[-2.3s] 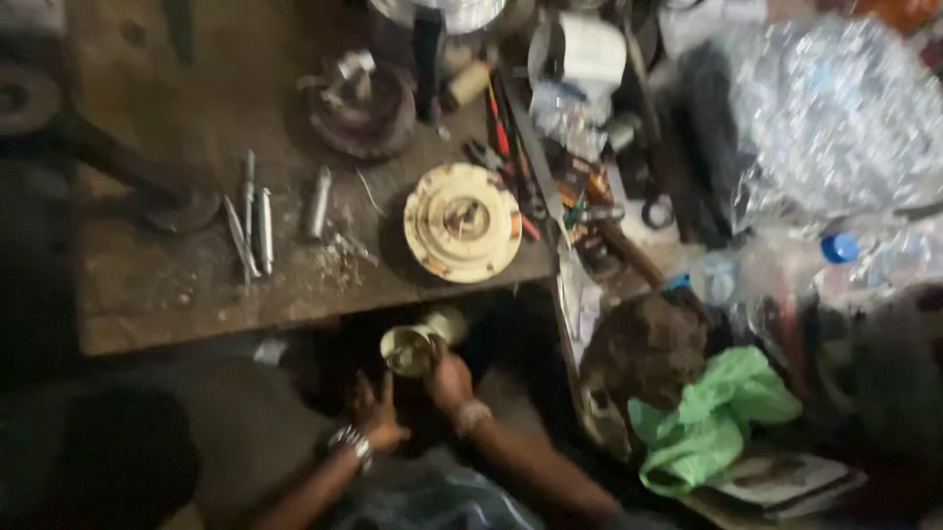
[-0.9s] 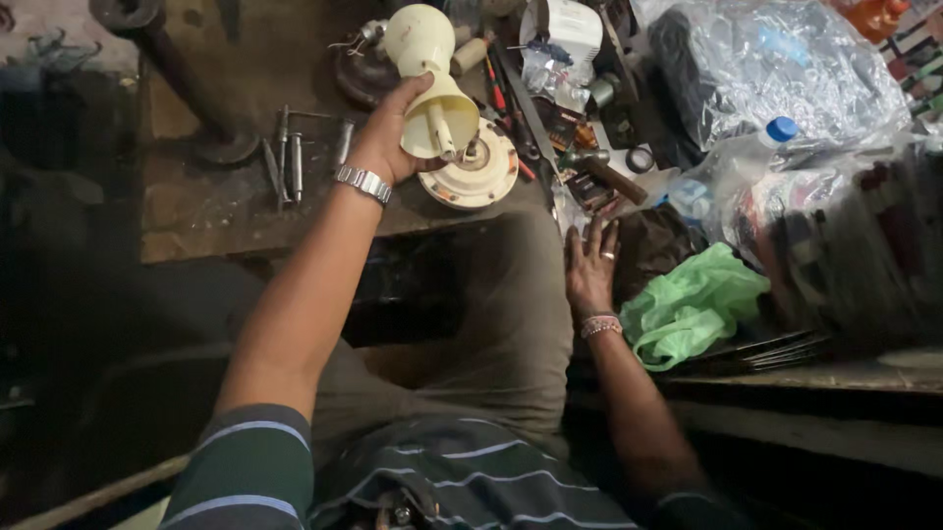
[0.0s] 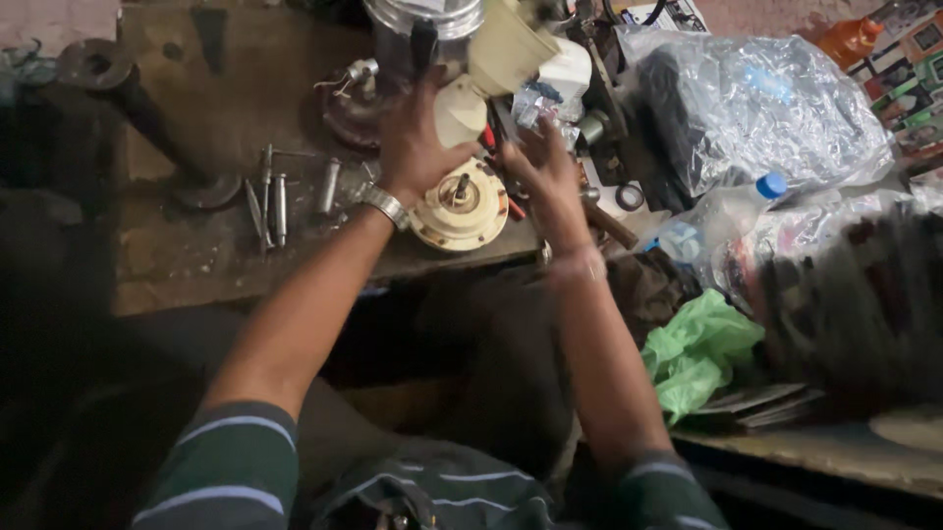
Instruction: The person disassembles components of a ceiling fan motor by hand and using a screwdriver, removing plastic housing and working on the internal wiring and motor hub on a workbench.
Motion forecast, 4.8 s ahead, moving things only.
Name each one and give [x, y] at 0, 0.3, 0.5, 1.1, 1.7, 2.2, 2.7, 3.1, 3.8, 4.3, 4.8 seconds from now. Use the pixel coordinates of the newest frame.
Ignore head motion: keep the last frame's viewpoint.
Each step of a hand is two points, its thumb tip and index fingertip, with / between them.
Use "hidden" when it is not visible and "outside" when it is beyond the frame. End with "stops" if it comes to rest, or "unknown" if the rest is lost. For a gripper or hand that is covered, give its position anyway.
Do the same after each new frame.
cream fan downrod with two bell canopies: [483, 81] [532, 87] [515, 77] [461, 48] [465, 44] [466, 47] [458, 57] [473, 90] [455, 37] [492, 37] [496, 36]
left hand: [476, 146]/[444, 68] [435, 90]/[386, 44] [423, 97]/[426, 107] [445, 115]/[442, 125] [440, 114]/[447, 109] [442, 129]/[429, 131] [430, 133]/[424, 118] [423, 180]/[429, 174] [435, 120]/[426, 107] [447, 117]/[447, 130] [453, 122]/[460, 135]
right hand: [510, 149]/[536, 113] [541, 79]/[517, 74] [533, 65]/[516, 63] [473, 70]/[452, 71] [455, 85]/[445, 79] [450, 82]/[447, 75] [471, 60]/[465, 54] [482, 62]/[469, 58] [441, 91]/[443, 86] [481, 60]/[470, 64] [478, 56]/[470, 60]

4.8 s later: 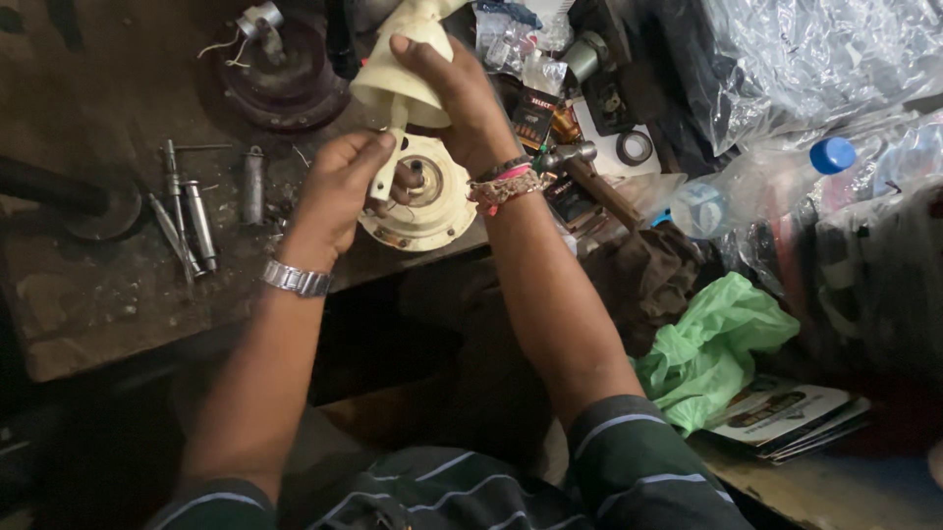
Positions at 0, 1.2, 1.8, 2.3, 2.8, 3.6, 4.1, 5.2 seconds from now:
cream fan downrod with two bell canopies: [413, 29] [146, 90] [172, 92] stops
white capacitor with clamp and wires: hidden hidden hidden hidden hidden [527, 43] [472, 15] [425, 120]
small clear plastic parts bag: [505, 35] [505, 35] [505, 35] outside [583, 114] [590, 109] stops
left hand: [388, 137]/[404, 148] [215, 132]/[216, 137] [279, 197]/[229, 168] [362, 221]/[312, 186] [364, 225]/[313, 188] [368, 218]/[319, 185] [366, 220]/[319, 188] [395, 138]/[389, 118]
right hand: [403, 42]/[398, 38] [521, 23]/[533, 4] [522, 57]/[516, 33] outside [628, 76]/[627, 67] [538, 47]/[537, 50] [488, 46]/[488, 6] [425, 117]/[422, 94]

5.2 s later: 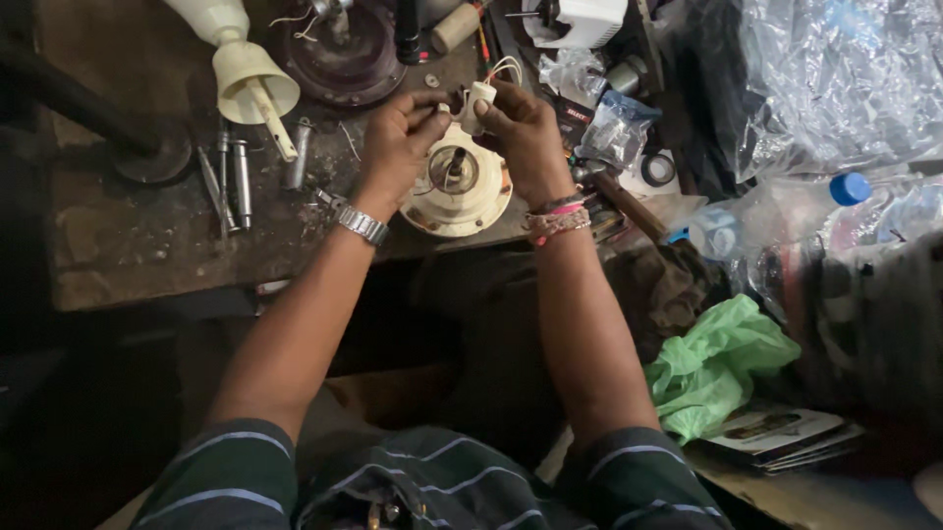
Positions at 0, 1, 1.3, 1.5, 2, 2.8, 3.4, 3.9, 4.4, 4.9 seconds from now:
white capacitor with clamp and wires: [476, 106] [483, 103] [478, 107] [483, 102] [491, 92] [488, 96] stops
short thick steel tube spanner: [298, 155] [298, 155] [298, 155] [298, 155] [298, 155] [298, 155] [298, 155] [298, 138] [283, 126] [283, 126]
left hand: [446, 117]/[443, 99] [453, 127]/[451, 100] [454, 121]/[449, 94] [426, 120]/[419, 94] [292, 213]/[287, 205] [314, 223]/[312, 214] [320, 216]/[318, 197] [292, 179]/[296, 168] [311, 193]/[312, 180] [290, 186]/[298, 178]
right hand: [478, 101]/[477, 83] [496, 98]/[488, 81] [495, 95]/[486, 81] [499, 91]/[493, 82] [504, 85]/[501, 78] [500, 86]/[501, 74] stops

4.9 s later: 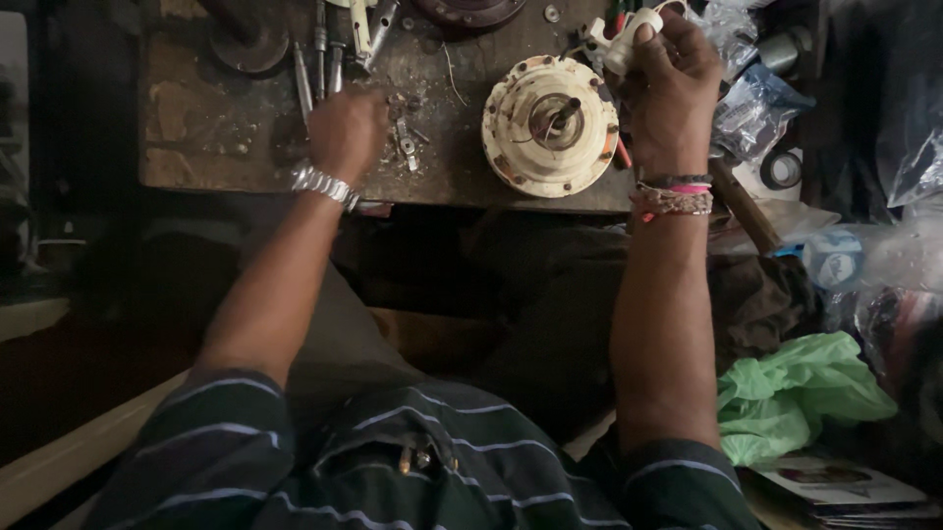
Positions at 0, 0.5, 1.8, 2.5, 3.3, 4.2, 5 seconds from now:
white capacitor with clamp and wires: [626, 41] [636, 43] [629, 47] [633, 51] [649, 34] [641, 42] [668, 50]
left hand: [378, 104]/[387, 96] [386, 94]/[383, 87] [606, 47]/[606, 32] [607, 45]/outside [613, 57]/[615, 23] [604, 64]/[613, 30] [589, 125]/[587, 100]
right hand: [650, 28]/[649, 14] [652, 33]/[655, 14] [668, 29]/[653, 36] [655, 34]/[645, 24] [630, 61]/[687, 1] [623, 64]/[639, 36] [662, 59]/[673, 44]

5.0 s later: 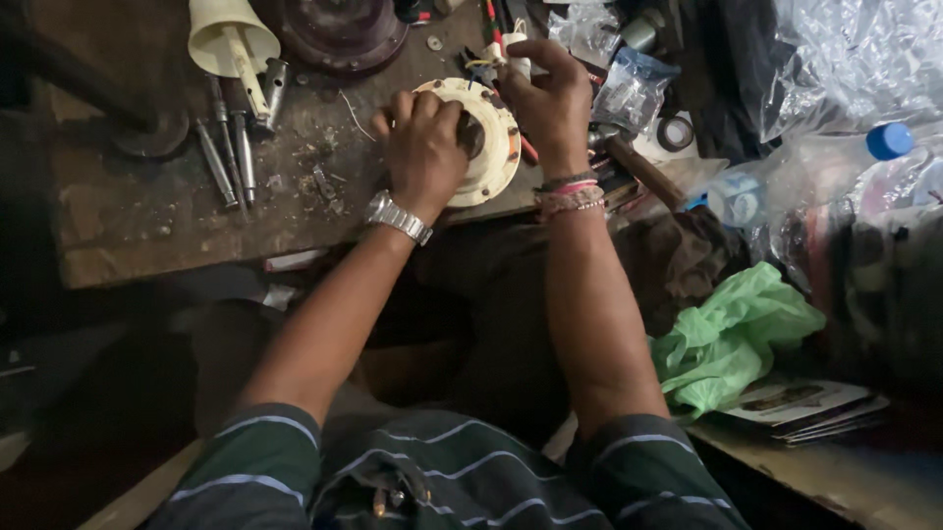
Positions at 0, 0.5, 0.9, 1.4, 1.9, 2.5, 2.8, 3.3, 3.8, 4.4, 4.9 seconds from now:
white capacitor with clamp and wires: [510, 56] [492, 133] [488, 130] [485, 127] [480, 125] [488, 124] [486, 123] [482, 120] stops
left hand: [468, 135]/[459, 114] [466, 125]/[463, 106] [475, 180]/[464, 153] [464, 157]/[454, 136] [466, 148]/[451, 119] [470, 121]/[466, 109] [466, 117]/[465, 106] [465, 115]/[463, 106] [466, 115]/[464, 107] [466, 138]/[462, 104] [462, 145]/[450, 110]
right hand: [507, 65]/[513, 51] [493, 149]/[491, 126] [479, 149]/[481, 124] [479, 145]/[488, 117] [475, 143]/[490, 110] [475, 141]/[492, 109] [476, 142]/[492, 109] [470, 143]/[491, 111] [472, 138]/[489, 110] [472, 136]/[487, 105] [464, 141]/[484, 105]

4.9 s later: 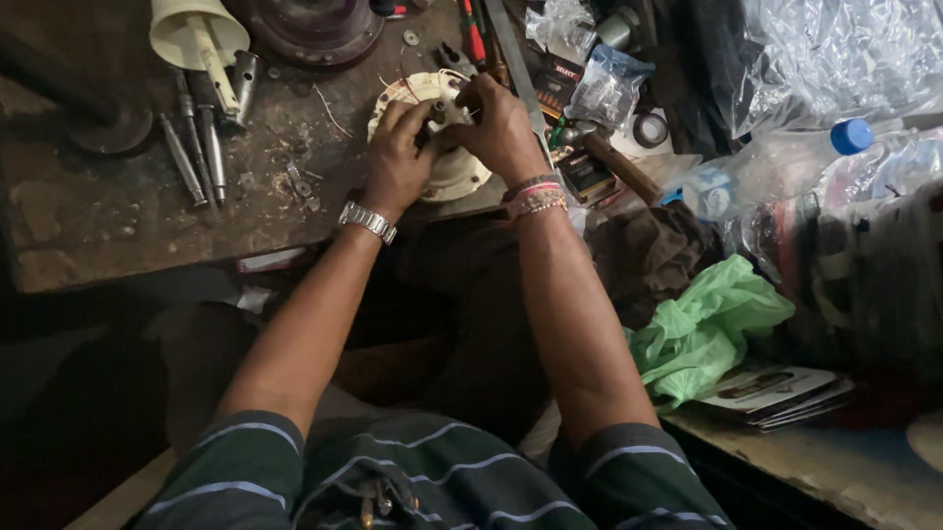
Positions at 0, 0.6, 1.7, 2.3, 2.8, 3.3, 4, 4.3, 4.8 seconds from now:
white capacitor with clamp and wires: [457, 110] [454, 111] [431, 87] stops
long screwdriver: hidden hidden hidden [513, 89] [513, 110] [482, 168] [480, 170] [479, 170] [473, 174]
red-handled pliers: [460, 63] [460, 63] [460, 63] [481, 94] stops
round cream fan motor: [433, 135] [431, 134] [412, 112] [411, 110] [411, 112] stops
left hand: [443, 136]/[430, 100] [438, 131]/[426, 99] [416, 113]/[402, 81] [418, 109]/[399, 80] [417, 110]/[399, 83] [424, 114]/[407, 88] [417, 114]/[403, 88] stops
right hand: [445, 131]/[464, 96] [511, 130]/[515, 128] [432, 108]/[443, 74] [498, 89]/[519, 74] [498, 70]/[502, 63] [488, 197]/[499, 176] [487, 200]/[502, 177] [488, 202]/[501, 178] [480, 197]/[492, 183]

